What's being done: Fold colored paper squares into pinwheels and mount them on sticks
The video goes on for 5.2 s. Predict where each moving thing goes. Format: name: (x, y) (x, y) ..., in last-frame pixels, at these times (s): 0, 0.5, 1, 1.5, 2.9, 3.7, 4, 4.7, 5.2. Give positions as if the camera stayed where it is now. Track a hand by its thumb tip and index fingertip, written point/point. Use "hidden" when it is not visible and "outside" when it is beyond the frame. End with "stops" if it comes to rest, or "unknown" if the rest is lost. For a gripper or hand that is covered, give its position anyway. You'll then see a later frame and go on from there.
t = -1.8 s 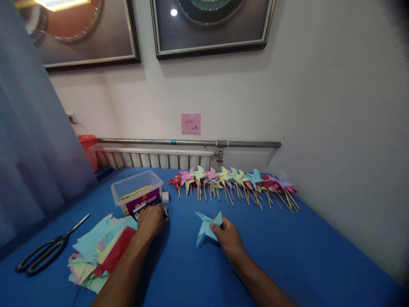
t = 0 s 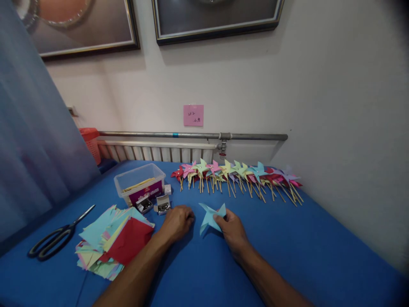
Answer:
left hand: (189, 218)/(193, 219) (189, 219)/(192, 219) (190, 219)/(191, 221) (201, 215)/(202, 219) (207, 217)/(207, 222) stops

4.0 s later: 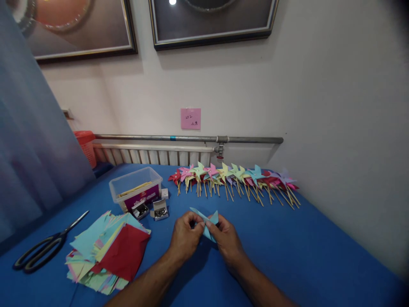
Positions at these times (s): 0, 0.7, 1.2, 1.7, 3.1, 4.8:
left hand: (202, 222)/(202, 226) (201, 223)/(201, 226) (201, 223)/(202, 227) (199, 217)/(197, 217) (206, 223)/(205, 223) unknown

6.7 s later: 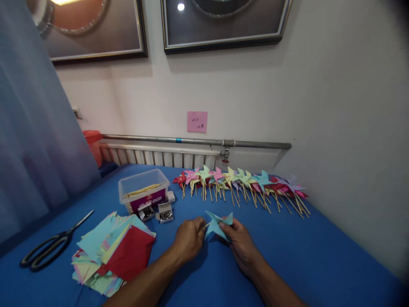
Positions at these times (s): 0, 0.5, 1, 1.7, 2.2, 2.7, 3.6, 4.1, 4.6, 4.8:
light blue paper pinwheel: (217, 224) (218, 226) (217, 226) (217, 226) (219, 225) (219, 224) (223, 222) (208, 204) (206, 199) (206, 199)
thin wooden stick: (204, 226) (206, 230) (207, 230) (207, 232) (209, 233) (210, 234) (209, 245) (202, 233) (205, 228) (206, 228)
left hand: (203, 227)/(208, 231) (205, 229)/(208, 236) (206, 228)/(209, 237) (206, 232)/(209, 238) (206, 233)/(209, 239) (207, 233)/(210, 240) (208, 241)/(209, 246) (204, 225)/(201, 230) (205, 220)/(202, 226) (205, 219)/(202, 226)
right hand: (219, 221)/(220, 220) (218, 222)/(219, 221) (218, 222)/(219, 222) (219, 221)/(219, 223) (219, 220)/(220, 221) (219, 221)/(220, 221) (223, 219)/(222, 216) (227, 213)/(227, 220) (205, 242)/(205, 251) (205, 241)/(205, 249)

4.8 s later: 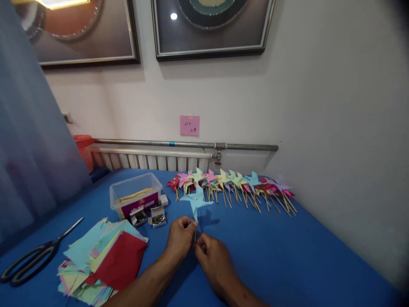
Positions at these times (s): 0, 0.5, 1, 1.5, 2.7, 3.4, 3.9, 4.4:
light blue paper pinwheel: (196, 201) (205, 195) (223, 176) stops
small metal thumbtack: (196, 200) (205, 194) (223, 175) hidden hidden hidden hidden hidden
thin wooden stick: (196, 229) (205, 220) (223, 192) (223, 190) (225, 196) stops
left hand: (196, 221)/(194, 228) (196, 221)/(193, 229) (197, 226)/(197, 233) (197, 228)/(197, 235) (200, 245)/(201, 248) (200, 239)/(200, 245) (199, 241)/(200, 245) (181, 261)/(180, 264)
right hand: (196, 243)/(196, 251) (205, 230)/(205, 238) (223, 198)/(222, 204) (221, 198)/(221, 202) (198, 245)/(199, 255) (201, 236)/(202, 249) (200, 237)/(201, 249) (201, 235)/(206, 250)

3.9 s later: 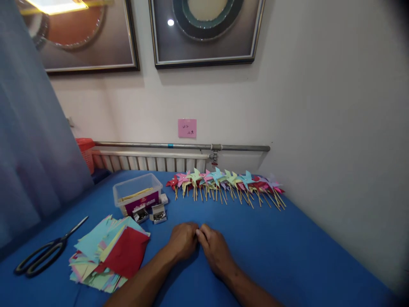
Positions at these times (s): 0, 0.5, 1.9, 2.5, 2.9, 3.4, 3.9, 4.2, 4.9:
red paper square: (126, 252) (126, 252) (162, 226) (202, 222) (202, 224) (206, 226) (208, 227) (209, 225) (204, 224)
left hand: (196, 234)/(197, 238) (180, 251)/(180, 255) (151, 223)/(148, 228) (197, 213)/(192, 217) (196, 212)/(191, 215) (196, 219)/(198, 220) (199, 222)/(201, 226) (201, 224)/(202, 222) (202, 217)/(197, 225)
right hand: (197, 230)/(198, 241) (198, 227)/(203, 241) (200, 224)/(204, 237) (204, 212)/(198, 213) (202, 216)/(198, 217) (205, 215)/(201, 218) (205, 215)/(201, 218) (203, 219)/(203, 217) (200, 221)/(199, 218)

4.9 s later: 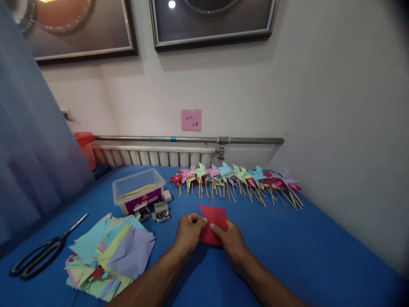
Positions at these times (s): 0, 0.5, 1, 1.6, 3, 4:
red paper square: (213, 224) (214, 225) (215, 227) (211, 228) (212, 231) (204, 222)
left hand: (210, 217)/(204, 225) (211, 219)/(206, 225) (213, 221)/(205, 225) (211, 222)/(203, 225) (213, 221)/(205, 226) (203, 212)/(196, 216)

